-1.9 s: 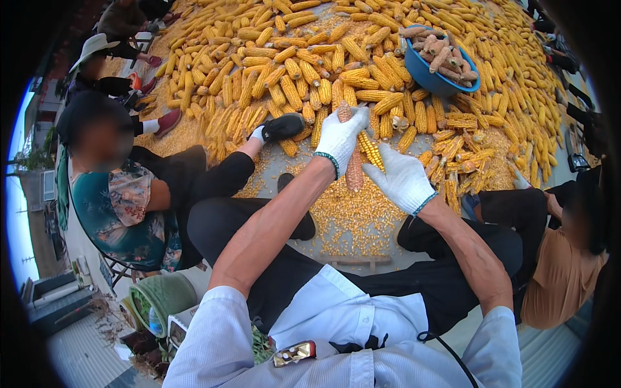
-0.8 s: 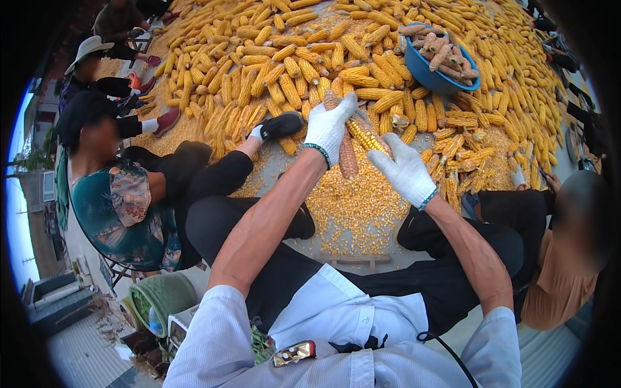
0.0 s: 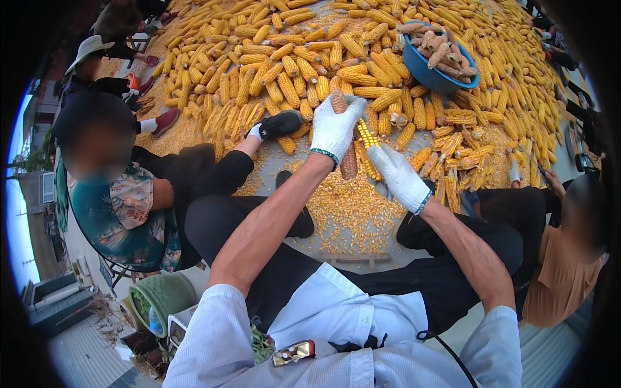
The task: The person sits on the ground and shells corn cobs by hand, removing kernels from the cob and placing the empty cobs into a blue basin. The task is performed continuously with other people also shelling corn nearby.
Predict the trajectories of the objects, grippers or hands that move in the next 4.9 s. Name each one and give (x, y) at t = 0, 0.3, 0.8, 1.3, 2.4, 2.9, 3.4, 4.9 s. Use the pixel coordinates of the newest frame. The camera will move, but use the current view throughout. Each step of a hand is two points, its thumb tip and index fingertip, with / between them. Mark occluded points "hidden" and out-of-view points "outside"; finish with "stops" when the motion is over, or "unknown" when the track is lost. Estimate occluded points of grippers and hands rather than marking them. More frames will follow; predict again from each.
bare reddish corn cob: (343, 136) (352, 142) (345, 140) (342, 139) (353, 160) (354, 164) (352, 152) (347, 144)
partly shelled yellow corn ear: (371, 144) (373, 153) (372, 153) (371, 153) (376, 171) (378, 172) (388, 138) (388, 130)
left hand: (362, 101)/(358, 104) (373, 104)/(369, 107) (374, 103)/(371, 104) (368, 106)/(362, 107) (379, 139)/(364, 133) (379, 139)/(367, 137) (363, 114)/(357, 113) (359, 104)/(360, 104)
right hand: (369, 151)/(372, 165) (363, 159)/(384, 159) (363, 162)/(383, 151) (360, 163)/(381, 152) (369, 178)/(389, 166) (368, 179)/(384, 165) (397, 130)/(391, 134) (385, 136)/(382, 138)

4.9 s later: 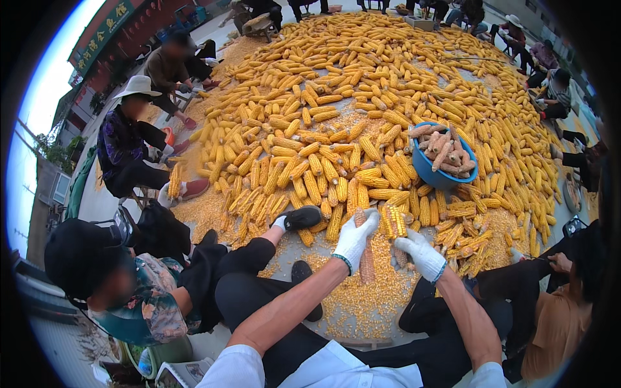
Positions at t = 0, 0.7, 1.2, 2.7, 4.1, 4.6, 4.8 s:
partly shelled yellow corn ear: (398, 236) (385, 242) (388, 242) (391, 250) (385, 257) (397, 254) (397, 251)
left hand: (376, 214)/(377, 213) (376, 207)/(377, 213) (370, 202)/(374, 209) (392, 214)/(387, 210) (384, 222)/(380, 225) (390, 223)/(384, 229) (389, 222)/(387, 224)
right hand: (395, 241)/(392, 242) (385, 249)/(383, 261) (396, 240)/(385, 259) (394, 241)/(384, 260) (391, 251)/(384, 270) (406, 249)/(401, 272) (403, 247)/(398, 267)

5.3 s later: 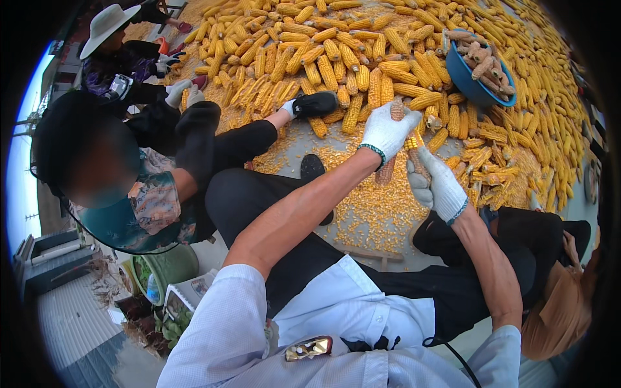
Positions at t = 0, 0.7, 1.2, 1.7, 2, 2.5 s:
bare reddish corn cob: (391, 142) (403, 152) (399, 155) (404, 161) (397, 149) (392, 141)
partly shelled yellow corn ear: (417, 154) (417, 162) (413, 166) (415, 170) (413, 166) (416, 151)
left hand: (418, 117)/(409, 116) (428, 121)/(416, 110) (428, 132)/(413, 125) (433, 134)/(417, 118) (426, 129)/(410, 118) (422, 118)/(414, 104)

